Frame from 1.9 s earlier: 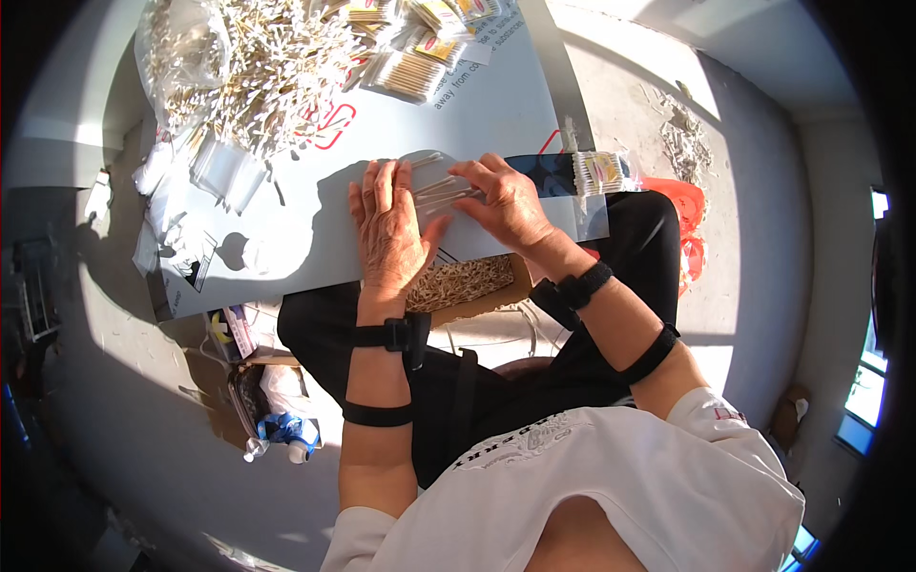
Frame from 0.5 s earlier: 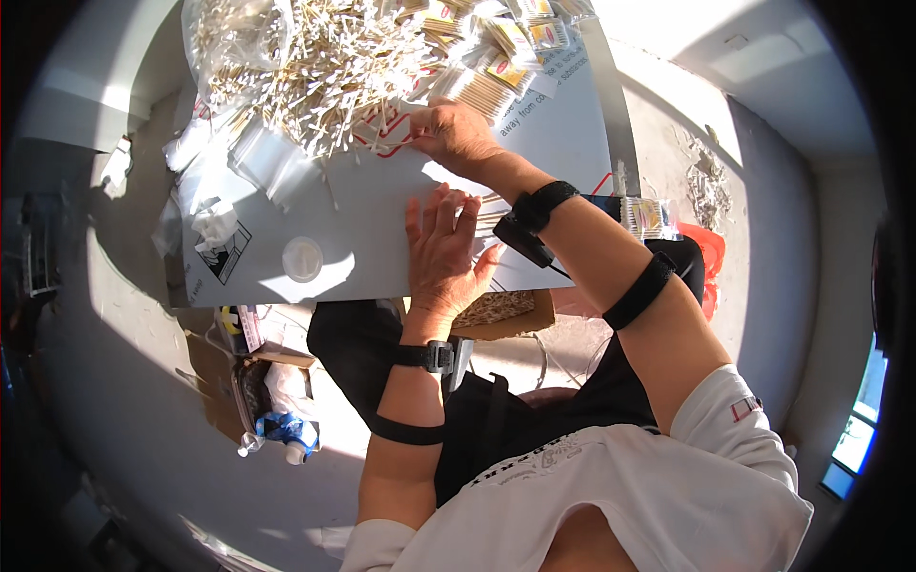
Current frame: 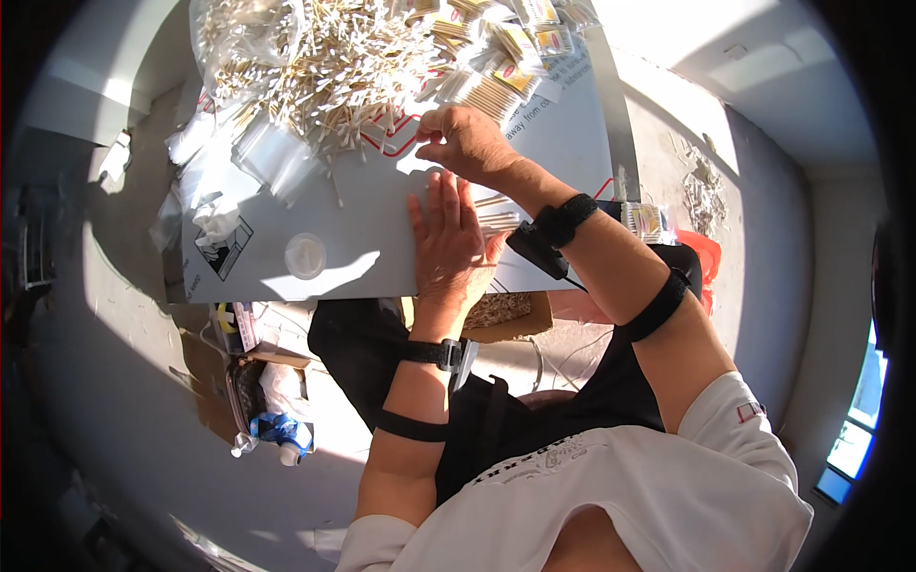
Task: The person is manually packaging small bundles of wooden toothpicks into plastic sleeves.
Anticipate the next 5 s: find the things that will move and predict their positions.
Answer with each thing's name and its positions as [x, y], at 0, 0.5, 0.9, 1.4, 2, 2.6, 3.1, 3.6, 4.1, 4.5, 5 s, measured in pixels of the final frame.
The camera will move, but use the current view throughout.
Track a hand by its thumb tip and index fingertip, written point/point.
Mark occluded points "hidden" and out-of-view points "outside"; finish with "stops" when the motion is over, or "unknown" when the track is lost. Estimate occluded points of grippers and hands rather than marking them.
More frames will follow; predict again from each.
bundle of cotton swabs: [490, 216] [491, 216] [491, 210] [491, 208] [491, 205] [489, 208] [491, 209] [509, 209] [500, 215] stops
right hand: [424, 155]/[424, 143] [472, 159]/[477, 153] [447, 136]/[461, 131] [428, 122]/[436, 118] [441, 138]/[444, 134] [427, 140]/[430, 135] [528, 178]/[517, 163] [538, 174]/[532, 152] [504, 175]/[511, 171] [533, 247]/[542, 241] [529, 287]/[537, 278]

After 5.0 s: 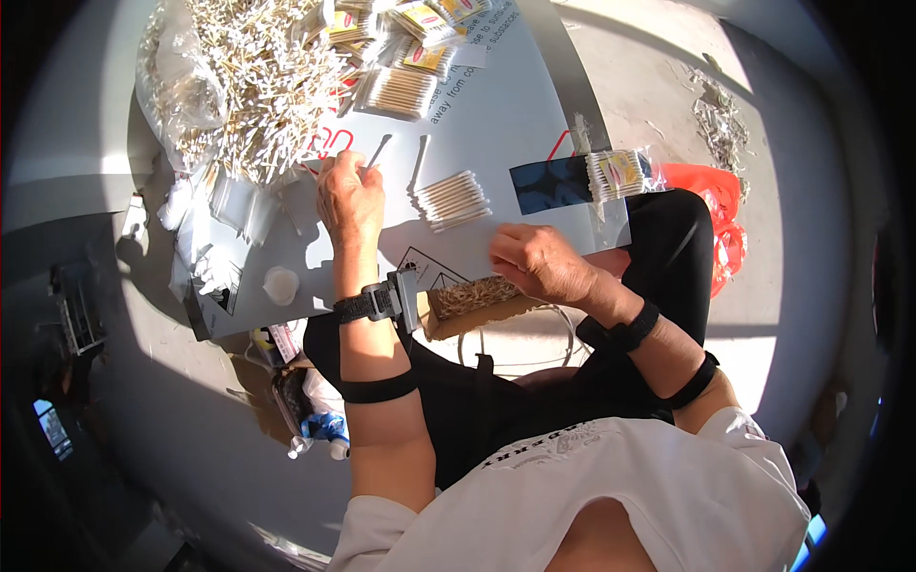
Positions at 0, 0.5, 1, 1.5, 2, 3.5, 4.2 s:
bundle of cotton swabs: [451, 200] [458, 211] [461, 204] [476, 205] [477, 204] [500, 194] [530, 184]
left hand: [373, 175]/[364, 169] [417, 185]/[415, 170] [421, 182]/[416, 154] [457, 206]/[464, 181] [445, 188]/[421, 159] [472, 179]/[437, 149] [534, 207]/[506, 154]
right hand: [500, 268]/[505, 259] [502, 185]/[500, 161] [482, 267]/[481, 221] [495, 228]/[498, 198] [489, 183]/[480, 151] [511, 169]/[501, 145] [553, 188]/[555, 185]

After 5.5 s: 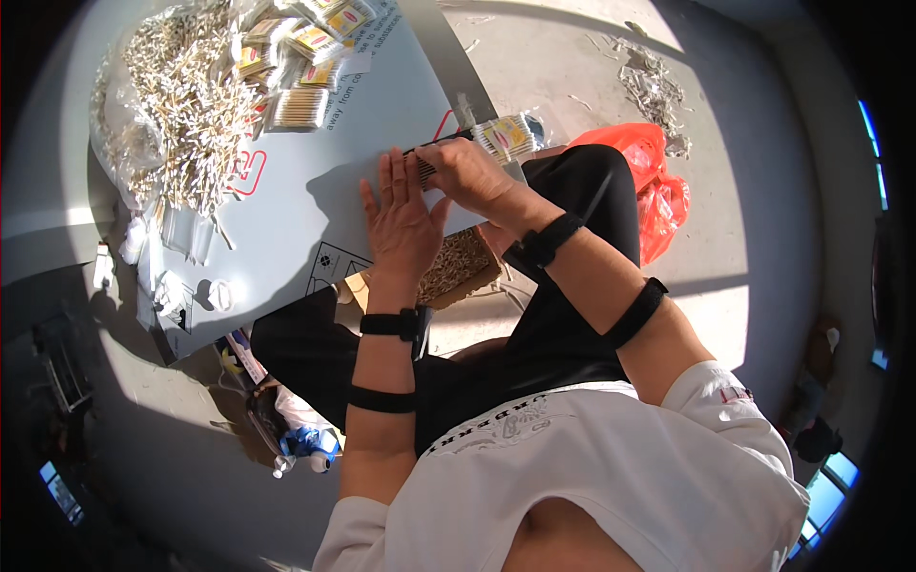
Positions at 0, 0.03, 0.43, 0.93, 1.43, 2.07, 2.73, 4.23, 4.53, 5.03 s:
bundle of cotton swabs: [421, 169] [422, 169] [427, 167] [422, 170] [424, 165] [441, 159] [461, 152] [478, 146] [488, 145] [488, 146]
clear plastic sleeve with yellow label: [510, 136] [510, 136] [510, 136] [510, 136] [496, 139] [492, 144] stops
right hand: [427, 182]/[422, 162] [427, 182]/[422, 162] [442, 164]/[440, 132] [432, 179]/[428, 160] [516, 104]/[517, 102] [506, 108]/[505, 132] [516, 106]/[506, 124] [513, 107]/[499, 132] stops

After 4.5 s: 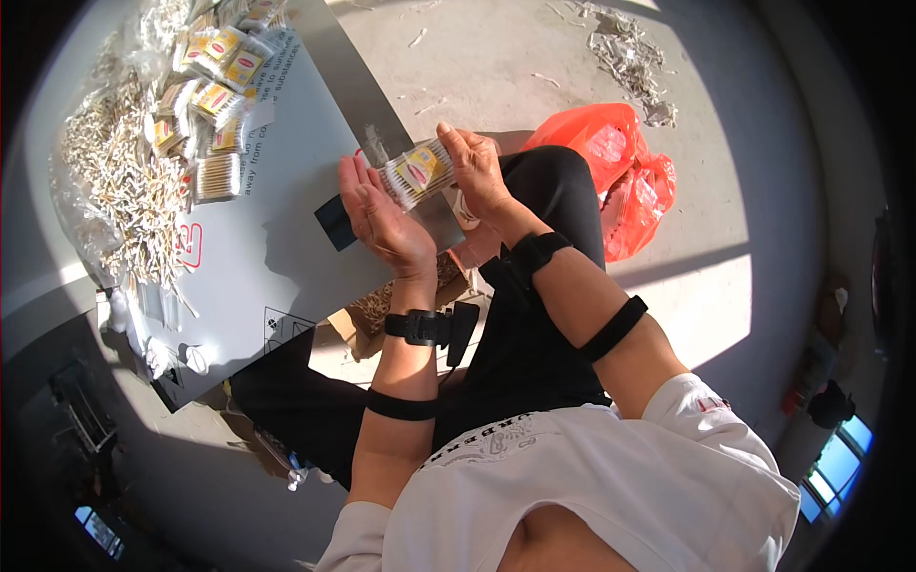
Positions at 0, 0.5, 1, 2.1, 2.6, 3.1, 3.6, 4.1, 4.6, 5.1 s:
bundle of cotton swabs: [406, 179] [411, 176] [411, 176] [411, 174] [415, 170] [414, 173] [422, 169] [411, 177] stops
left hand: [355, 187]/[342, 160] [359, 183]/[348, 158] [355, 184]/[344, 157] [375, 181]/[348, 155] [405, 174]/[360, 148] [447, 219]/[390, 171] [446, 219]/[396, 167] [423, 204]/[365, 159] [367, 179]/[345, 152] [358, 186]/[348, 151]
right hand: [438, 124]/[427, 151] [437, 125]/[431, 157] [449, 121]/[435, 150] [429, 126]/[428, 156] [430, 127]/[440, 155] [432, 127]/[440, 156] [437, 135]/[445, 129] [438, 192]/[410, 154] [437, 195]/[407, 158] [425, 201]/[399, 167]

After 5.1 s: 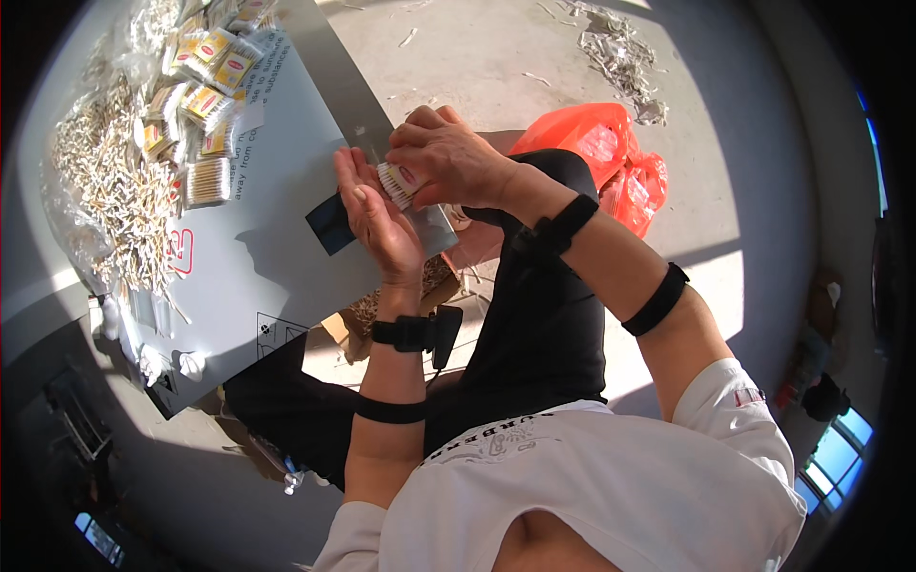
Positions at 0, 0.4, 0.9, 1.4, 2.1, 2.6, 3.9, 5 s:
bundle of cotton swabs: [401, 182] [402, 181] [401, 183] [404, 181] [402, 186] [402, 186] [416, 170] [427, 270]
clear plastic sleeve with yellow label: [405, 179] [406, 178] [404, 183] [406, 180] [402, 184] [402, 184] [418, 168] [427, 270]
right hand: [418, 203]/[391, 168] [423, 195]/[396, 165] [418, 200]/[392, 173] [417, 199]/[391, 171] [418, 208]/[392, 159] [416, 212]/[387, 163] [430, 122]/[441, 147] [366, 243]/[377, 255]

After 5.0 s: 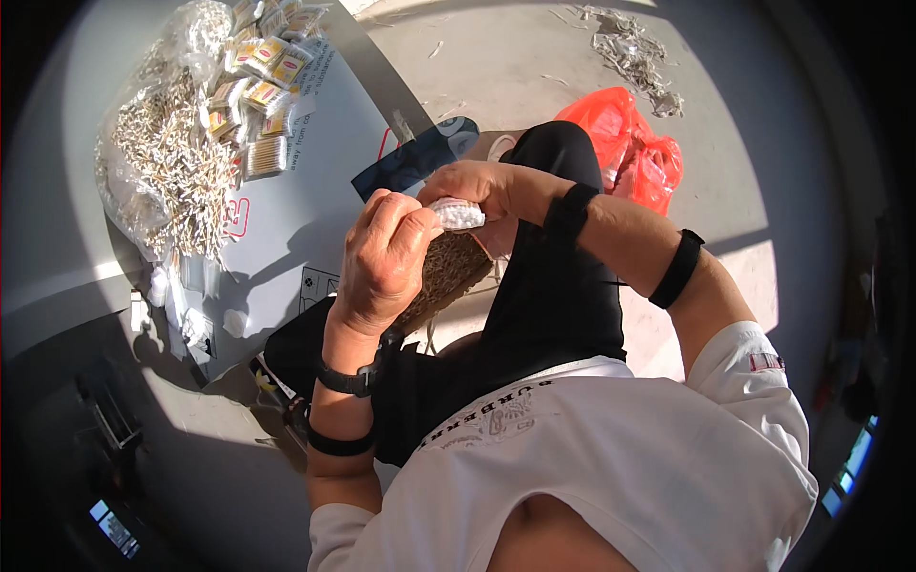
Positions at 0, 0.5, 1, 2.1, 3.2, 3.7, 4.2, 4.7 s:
bundle of cotton swabs: [457, 214] [395, 210] hidden [393, 219] [379, 214] [381, 215] [394, 220] [391, 222]
clear plastic sleeve with yellow label: [457, 214] [395, 208] [387, 213] [393, 218] [376, 214] [378, 215] [391, 218] [389, 220]
left hand: [431, 222]/[434, 218] [379, 216]/[372, 219] [372, 224]/[377, 222] [369, 215]/[371, 208] [352, 215]/[352, 223] [349, 221]/[350, 220] [351, 214]/[354, 212] [359, 224]/[369, 210]
right hand: [406, 202]/[415, 214] [404, 219]/[384, 195] [400, 218]/[399, 212] [390, 211]/[392, 200] [409, 217]/[401, 201] [407, 216]/[409, 209] [380, 195]/[361, 179] [386, 206]/[385, 201]

